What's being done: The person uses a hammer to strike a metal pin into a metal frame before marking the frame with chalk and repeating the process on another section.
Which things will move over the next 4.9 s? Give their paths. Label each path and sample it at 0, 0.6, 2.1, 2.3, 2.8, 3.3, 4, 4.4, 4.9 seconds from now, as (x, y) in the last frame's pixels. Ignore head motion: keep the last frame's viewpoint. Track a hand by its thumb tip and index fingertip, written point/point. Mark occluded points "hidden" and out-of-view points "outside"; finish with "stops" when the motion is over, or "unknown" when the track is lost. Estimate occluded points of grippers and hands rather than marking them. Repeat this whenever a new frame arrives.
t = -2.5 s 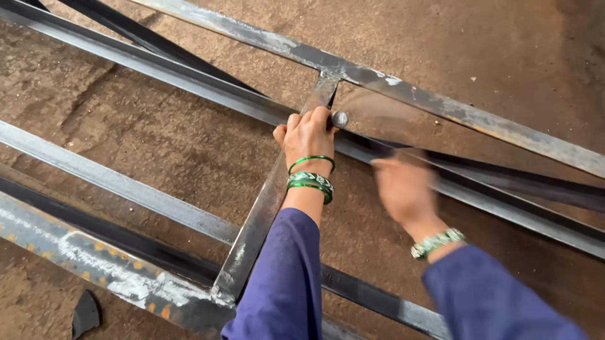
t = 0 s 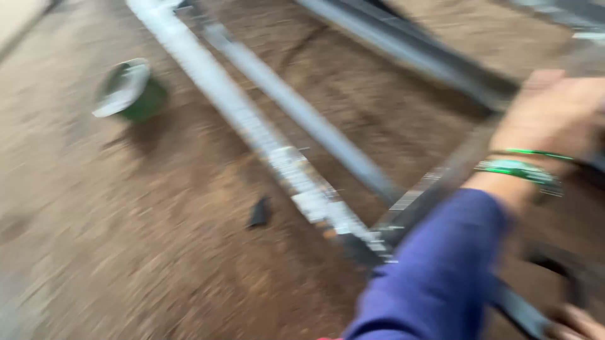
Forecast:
small steel hammer with tubular handle: (570, 281) (525, 322) (531, 324) (531, 322) (532, 323) (532, 323) (531, 323) (532, 326) (546, 324)
round-headed metal pin (chisel): hidden (480, 106) (527, 171) (535, 177) (524, 174) (531, 171) (536, 168) stops
left hand: (602, 125)/outside (459, 77)/(442, 98) (536, 195)/(548, 192) (544, 197)/(553, 194) (536, 205)/(549, 192) (530, 195)/(551, 190) (536, 192)/(557, 187) stops
right hand: (536, 295)/(540, 310) (510, 317)/(514, 335) (515, 322)/outside (516, 322)/outside (517, 323)/outside (519, 323)/outside (518, 324)/outside (518, 325)/outside (534, 327)/outside

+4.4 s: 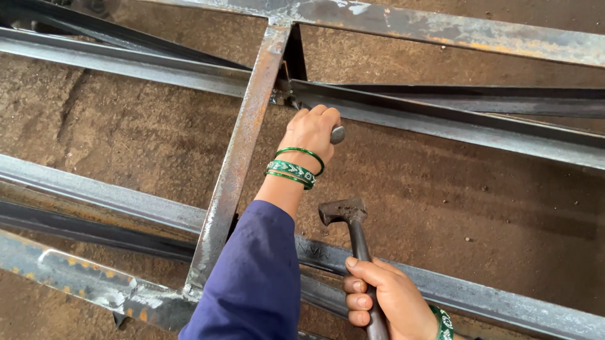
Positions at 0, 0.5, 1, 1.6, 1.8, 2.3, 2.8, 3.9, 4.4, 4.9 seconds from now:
small steel hammer with tubular handle: (361, 252) (368, 245) (410, 207) (429, 240) (385, 161) (386, 169) (405, 155) (436, 199) (419, 179) (403, 154)
left hand: (327, 135)/(335, 125) (326, 134)/(334, 124) (325, 128)/(329, 123) (323, 128)/(325, 125) (321, 124)/(323, 122) (322, 126)/(324, 120) (328, 114)/(332, 108) (335, 125)/(336, 114) (338, 117)/(342, 112) (338, 116)/(339, 107)
right hand: (352, 259)/(364, 271) (362, 253)/(368, 268) (409, 218)/(410, 191) (401, 211)/(412, 204) (401, 163)/(401, 151) (390, 180)/(393, 166) (402, 170)/(414, 156) (425, 214)/(436, 203) (403, 177)/(412, 167) (397, 168)/(411, 171)

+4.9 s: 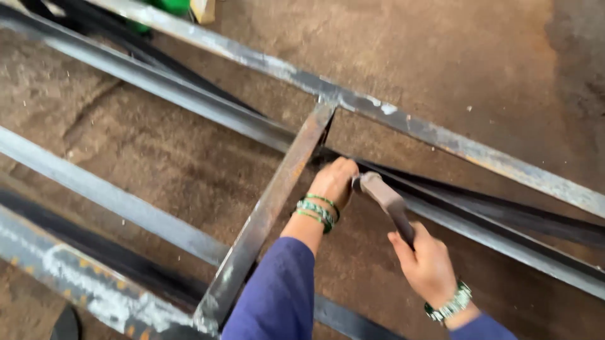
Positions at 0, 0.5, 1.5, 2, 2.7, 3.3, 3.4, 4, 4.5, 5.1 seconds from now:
small steel hammer with tubular handle: (403, 224) (454, 221) (405, 250) (400, 251) (396, 251) (391, 252) stops
round-headed metal pin (chisel): (342, 171) (341, 161) (340, 182) (335, 171) (326, 165) (330, 164) (328, 160) (327, 159) (331, 166) (285, 222)
left hand: (353, 178)/(357, 171) (353, 173)/(354, 165) (353, 195)/(353, 191) (347, 178)/(347, 174) (334, 173)/(337, 169) (337, 170)/(340, 170) (335, 168)/(338, 167) (334, 165)/(337, 164) (335, 162)/(338, 160) (348, 148)/(355, 148)
right hand: (397, 234)/(406, 239) (432, 234)/(425, 230) (404, 250)/(390, 267) (398, 249)/(387, 266) (393, 250)/(384, 267) (389, 249)/(380, 267) (389, 249)/(380, 267) (389, 248)/(381, 267) (384, 248)/(376, 266) (391, 244)/(383, 261)

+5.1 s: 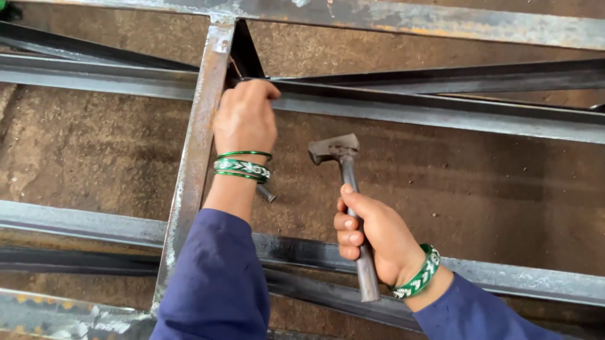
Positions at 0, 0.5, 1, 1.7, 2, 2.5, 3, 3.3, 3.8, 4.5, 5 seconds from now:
small steel hammer with tubular handle: (351, 194) (390, 184) (404, 178) (396, 204) (388, 216) (377, 213) (370, 213) (399, 193) (406, 174) (403, 169) (401, 167)
round-headed metal pin (chisel): (256, 187) (256, 187) (256, 187) (256, 187) (256, 187) (276, 185) (326, 157) (380, 122) (491, 100) (456, 112) (402, 123)
left hand: (265, 99)/(273, 95) (274, 164)/(267, 156) (264, 160)/(257, 157) (236, 192)/(228, 190) (234, 198)/(225, 197) (244, 204)/(235, 202) (288, 192)/(281, 184) (308, 171)/(307, 162) (295, 188)/(281, 164) (294, 160)/(285, 130) (273, 146)/(261, 118)
right hand: (348, 189)/(346, 210) (381, 171)/(382, 183) (397, 164)/(396, 176) (388, 199)/(388, 214) (380, 212)/(384, 229) (368, 210)/(369, 227) (361, 211)/(360, 224) (389, 182)/(391, 200) (398, 161)/(398, 172) (395, 155)/(397, 165) (393, 154)/(396, 164)

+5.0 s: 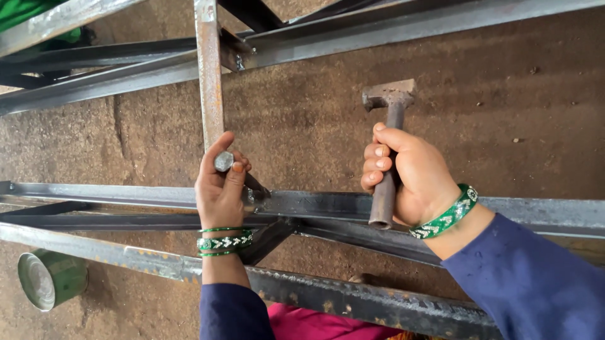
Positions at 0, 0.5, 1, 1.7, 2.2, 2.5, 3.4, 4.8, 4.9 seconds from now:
small steel hammer with tubular handle: (391, 142) (387, 143) (385, 142) (385, 143) (383, 144) (359, 137) (343, 146) (347, 121) (365, 90)
round-headed metal pin (chisel): (244, 177) (252, 170) (260, 169) (254, 165) (251, 165) (253, 166) (262, 163) (275, 163) (271, 162)
left hand: (244, 162)/(230, 136) (260, 145)/(250, 128) (268, 148)/(258, 137) (256, 140)/(251, 135) (257, 139)/(253, 136) (261, 140)/(257, 135) (273, 137)/(268, 132) (286, 150)/(285, 146) (282, 152)/(282, 150)
right hand: (378, 128)/(383, 140) (372, 133)/(378, 142) (372, 133)/(375, 140) (370, 134)/(375, 144) (368, 134)/(372, 143) (344, 147)/(351, 160) (330, 165)/(352, 166) (350, 124)/(341, 137) (362, 110)/(345, 121)

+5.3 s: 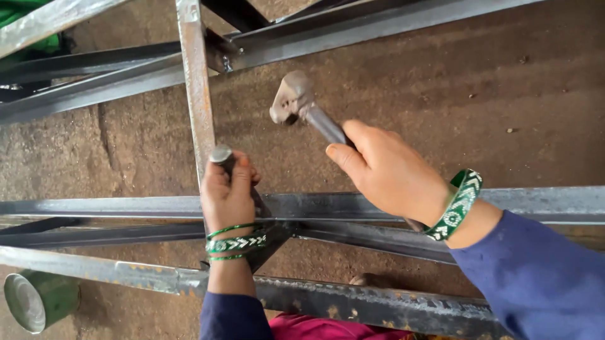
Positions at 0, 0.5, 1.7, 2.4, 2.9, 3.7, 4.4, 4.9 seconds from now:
small steel hammer with tubular handle: (340, 142) (340, 135) (339, 127) (337, 145) (341, 135) (335, 158) (350, 129) (349, 109)
round-headed metal pin (chisel): (243, 183) (274, 182) (271, 176) (268, 180) (261, 177) (262, 177) (260, 172) (264, 173)
left hand: (244, 158)/(245, 158) (286, 161)/(294, 160) (282, 157)/(291, 161) (279, 158)/(288, 160) (279, 161)/(278, 161) (280, 158)/(272, 156) (270, 157)/(270, 157) (275, 160)/(274, 159)
right hand: (332, 150)/(353, 158) (333, 146)/(352, 153) (337, 147)/(357, 161) (330, 165)/(358, 165) (330, 158)/(360, 159) (323, 180)/(352, 176) (334, 149)/(357, 147) (333, 146)/(352, 143)

